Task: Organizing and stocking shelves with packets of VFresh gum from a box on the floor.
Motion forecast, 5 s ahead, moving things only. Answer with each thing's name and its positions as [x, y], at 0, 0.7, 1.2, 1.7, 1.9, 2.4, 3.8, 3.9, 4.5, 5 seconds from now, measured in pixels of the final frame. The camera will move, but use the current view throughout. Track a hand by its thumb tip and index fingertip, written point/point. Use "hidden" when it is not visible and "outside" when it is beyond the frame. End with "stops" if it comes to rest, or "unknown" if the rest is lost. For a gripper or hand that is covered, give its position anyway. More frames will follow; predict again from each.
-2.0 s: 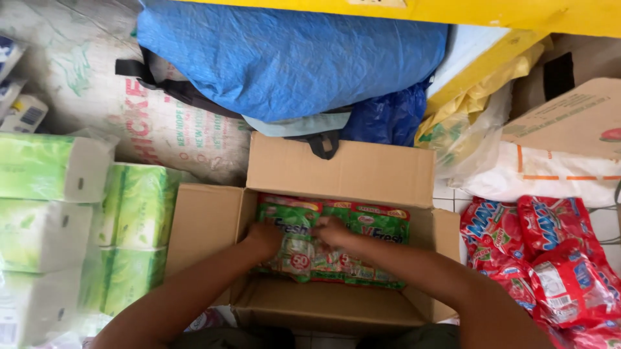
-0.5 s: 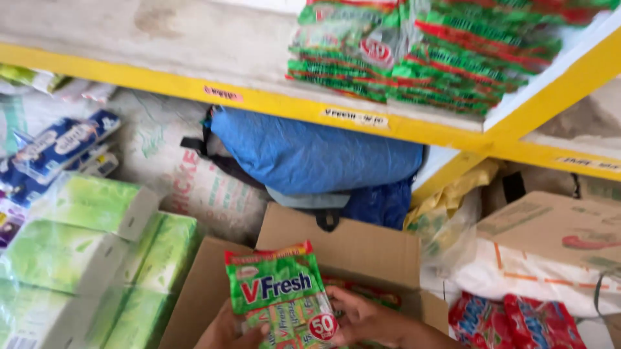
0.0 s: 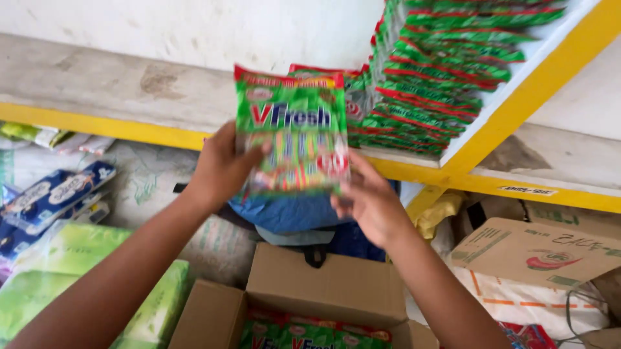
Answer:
green VFresh gum packet: [293, 134] [332, 83] [330, 82] [336, 88] [331, 84] stops
green VFresh gum packet: [364, 340] [364, 340] [364, 340] [364, 340] [364, 340] [364, 340] outside outside [355, 296] [309, 167]
left hand: [267, 150]/[262, 138] [311, 77]/[299, 66] [336, 87]/[320, 73] [338, 90]/[325, 72] [335, 91]/[325, 66] [292, 347]/[278, 345] outside outside [336, 322]/[338, 297] [271, 172]/[272, 158]
right hand: [347, 188]/[345, 153] [365, 137]/[371, 108] [335, 140]/[342, 102] [330, 153]/[337, 113] [331, 159]/[339, 118] [328, 336]/[323, 326] outside/[343, 347] outside/[339, 346] [397, 315]/[368, 308] [371, 202]/[358, 181]

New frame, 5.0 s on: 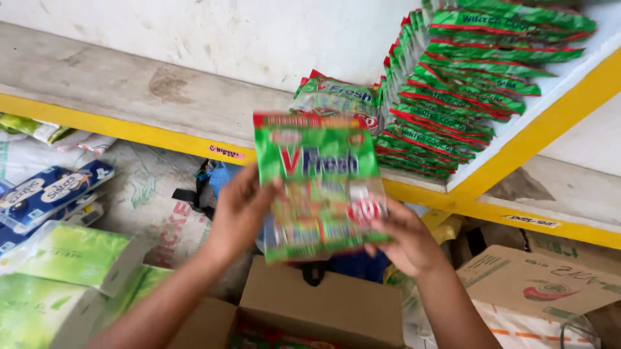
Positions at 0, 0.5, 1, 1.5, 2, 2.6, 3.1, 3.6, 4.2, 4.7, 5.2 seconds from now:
green VFresh gum packet: [320, 184] [339, 103] [341, 91] [346, 97] [362, 96] stops
green VFresh gum packet: [311, 345] [311, 345] [311, 345] [311, 345] [311, 345] [311, 345] outside outside outside [295, 309] [329, 110]
left hand: [278, 185]/[280, 170] [309, 88]/[301, 86] [336, 106]/[330, 86] [339, 113]/[339, 89] [341, 109]/[337, 81] outside outside outside outside unknown
right hand: [378, 223]/[365, 199] [381, 145]/[380, 131] [346, 158]/[357, 117] [340, 158]/[355, 117] [344, 170]/[355, 128] outside outside outside outside outside/[303, 339] [372, 168]/[365, 139]

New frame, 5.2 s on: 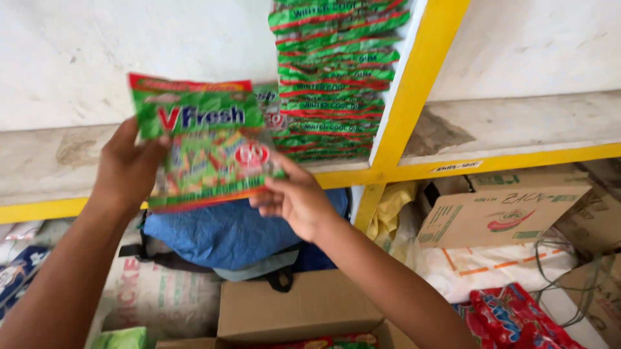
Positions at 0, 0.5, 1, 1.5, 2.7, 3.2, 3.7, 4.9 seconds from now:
green VFresh gum packet: [202, 143] [238, 107] [243, 111] [231, 109] hidden hidden hidden hidden
green VFresh gum packet: hidden hidden hidden hidden outside outside outside [225, 122]
left hand: [167, 142]/[163, 122] [210, 104]/[204, 92] [222, 110]/[214, 108] [160, 115]/[142, 109] outside outside outside [185, 133]/[186, 128]
right hand: [269, 181]/[262, 155] [278, 142]/[273, 135] [284, 134]/[274, 138] [301, 222]/[287, 228] outside outside outside [268, 161]/[265, 156]

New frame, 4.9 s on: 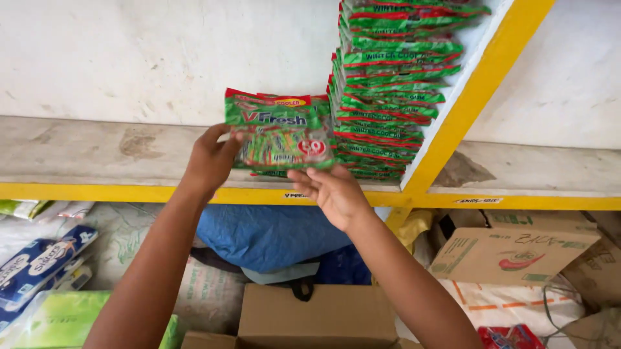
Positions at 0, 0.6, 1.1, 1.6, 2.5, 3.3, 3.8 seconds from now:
green VFresh gum packet: [279, 131] [290, 113] [291, 109] [283, 106] hidden hidden hidden
left hand: [241, 137]/[240, 132] [264, 111]/[253, 102] [279, 114]/[261, 106] [240, 126]/[235, 125] outside outside outside
right hand: [313, 170]/[310, 165] [317, 162]/[323, 127] [310, 169]/[315, 135] [312, 208]/[315, 169] outside outside outside

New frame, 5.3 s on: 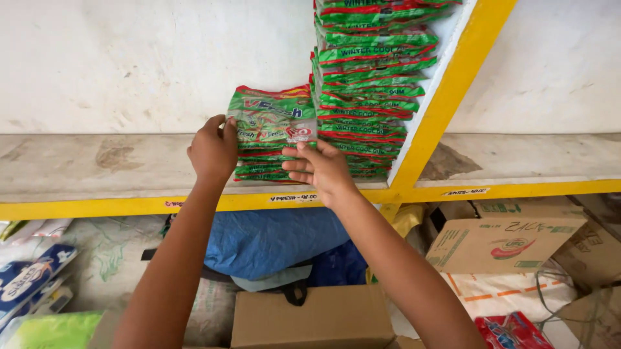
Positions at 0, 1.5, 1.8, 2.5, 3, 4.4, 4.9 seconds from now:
green VFresh gum packet: outside outside outside outside outside [194, 141] [224, 93]
left hand: [231, 120]/[225, 118] [287, 123]/[280, 108] unknown
right hand: [301, 144]/[295, 144] [293, 177]/[299, 136] [310, 245]/[312, 217] outside outside [259, 165]/[240, 131] [259, 117]/[235, 91]

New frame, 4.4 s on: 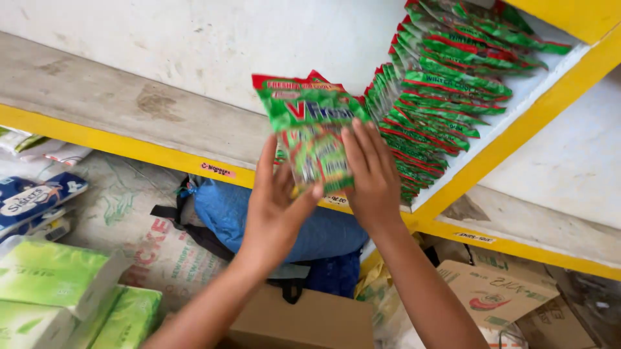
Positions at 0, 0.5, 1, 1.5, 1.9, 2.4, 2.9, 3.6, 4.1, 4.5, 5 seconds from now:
green VFresh gum packet: [315, 131] [307, 87] [308, 89] [309, 89] [316, 82] stops
green VFresh gum packet: hidden hidden hidden hidden hidden outside outside outside outside [337, 292] [319, 140]
left hand: [317, 190]/[278, 137] [297, 105]/[291, 82] [298, 109]/[286, 86] [297, 114]/[296, 92] [292, 144]/[270, 117] outside outside outside outside [342, 339]/[347, 332] [299, 145]/[302, 148]
right hand: [345, 167]/[348, 132] [335, 119]/[323, 89] [311, 130]/[332, 96] [310, 124]/[339, 94] [321, 188]/[340, 153] outside outside outside outside/[342, 333] [366, 308]/[363, 286] [338, 174]/[335, 157]

